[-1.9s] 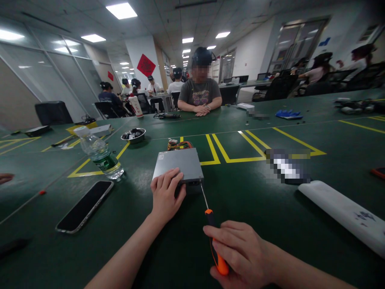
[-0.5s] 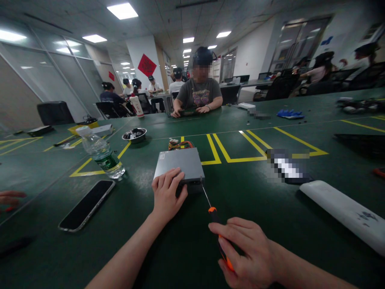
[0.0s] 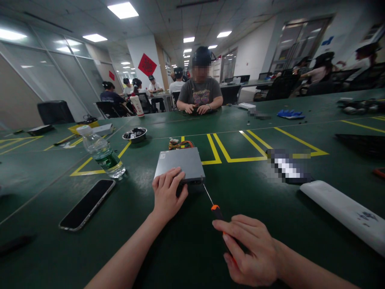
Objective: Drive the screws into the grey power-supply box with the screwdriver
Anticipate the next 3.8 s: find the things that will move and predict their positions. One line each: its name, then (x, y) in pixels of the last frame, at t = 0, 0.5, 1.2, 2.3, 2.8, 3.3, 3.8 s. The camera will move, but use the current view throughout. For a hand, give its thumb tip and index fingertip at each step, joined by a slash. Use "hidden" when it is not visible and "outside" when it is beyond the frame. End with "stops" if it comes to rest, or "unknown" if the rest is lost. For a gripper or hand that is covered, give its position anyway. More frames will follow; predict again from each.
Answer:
orange and black screwdriver: (222, 225) (215, 227) (206, 227) stops
right hand: (228, 247)/(224, 247) (216, 264)/(217, 257) (206, 276)/(202, 248) (207, 276)/(198, 248) (207, 272)/(198, 248) (206, 263)/(197, 248) (205, 272)/(198, 250)

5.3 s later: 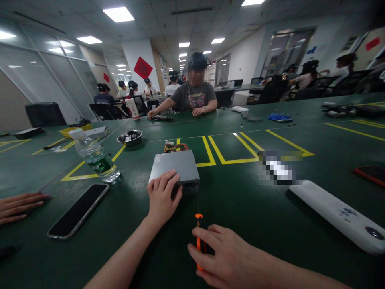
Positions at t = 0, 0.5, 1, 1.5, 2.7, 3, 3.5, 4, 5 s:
right hand: (200, 273)/(191, 250) (200, 276)/(192, 249) (200, 271)/(190, 246) (203, 275)/(193, 245) (203, 278)/(201, 255) (205, 275)/(200, 251) (206, 282)/(203, 261) (197, 277)/(196, 253) (191, 277)/(197, 254)

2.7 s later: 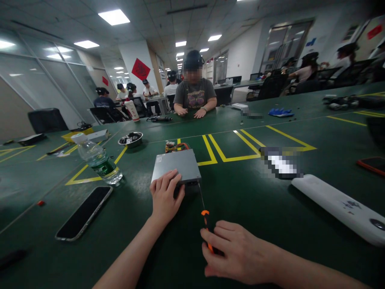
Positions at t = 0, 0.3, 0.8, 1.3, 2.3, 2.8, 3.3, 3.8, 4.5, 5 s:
orange and black screwdriver: (208, 226) (207, 226) (204, 233) (197, 228) (196, 228) (193, 227) (192, 230) (188, 232) (193, 230) (192, 228)
right hand: (208, 274)/(205, 252) (210, 271)/(204, 249) (211, 278)/(207, 258) (201, 274)/(200, 251) (196, 274)/(201, 251) (196, 276)/(197, 253) (196, 264)/(188, 243) (185, 242)/(190, 233) (186, 224)/(191, 233) (188, 219)/(189, 227)

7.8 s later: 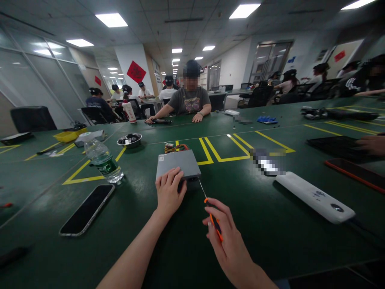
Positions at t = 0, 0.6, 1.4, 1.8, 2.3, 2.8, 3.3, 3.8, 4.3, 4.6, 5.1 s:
left hand: (184, 182)/(184, 174) (184, 182)/(185, 174) (184, 182)/(185, 174) (184, 182)/(185, 173) (183, 182)/(185, 173) (166, 174)/(152, 165) (165, 177)/(159, 167) (181, 186)/(185, 174) (184, 185)/(184, 175) stops
right hand: (213, 226)/(204, 210) (209, 253)/(199, 235) (210, 244)/(208, 241) (214, 249)/(201, 237) (213, 248)/(200, 233) (213, 246)/(206, 230) (215, 250)/(207, 234) (212, 259)/(215, 238) (212, 255)/(210, 237) (213, 252)/(202, 235) (215, 252)/(203, 234)

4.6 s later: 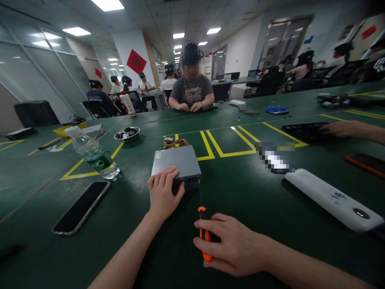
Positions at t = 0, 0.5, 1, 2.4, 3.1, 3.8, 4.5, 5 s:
orange and black screwdriver: (203, 221) (205, 221) (205, 222) (206, 222) (198, 223) (198, 223) (198, 223) (194, 225)
right hand: (208, 264)/(196, 243) (210, 264)/(197, 242) (208, 265)/(197, 241) (207, 264)/(209, 248) (204, 267)/(202, 248) (201, 258)/(202, 249) (202, 269)/(196, 246) (197, 275)/(193, 250)

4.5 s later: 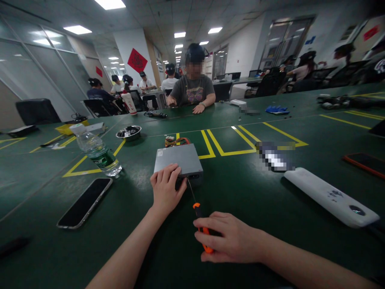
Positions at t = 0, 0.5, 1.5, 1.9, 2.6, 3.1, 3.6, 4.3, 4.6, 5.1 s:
right hand: (204, 260)/(199, 238) (200, 265)/(195, 242) (198, 259)/(193, 243) (197, 257)/(187, 241) (198, 255)/(199, 242) (200, 257)/(198, 241) (200, 260)/(197, 240) (197, 260)/(189, 240) (198, 265)/(196, 241) (197, 258)/(201, 246)

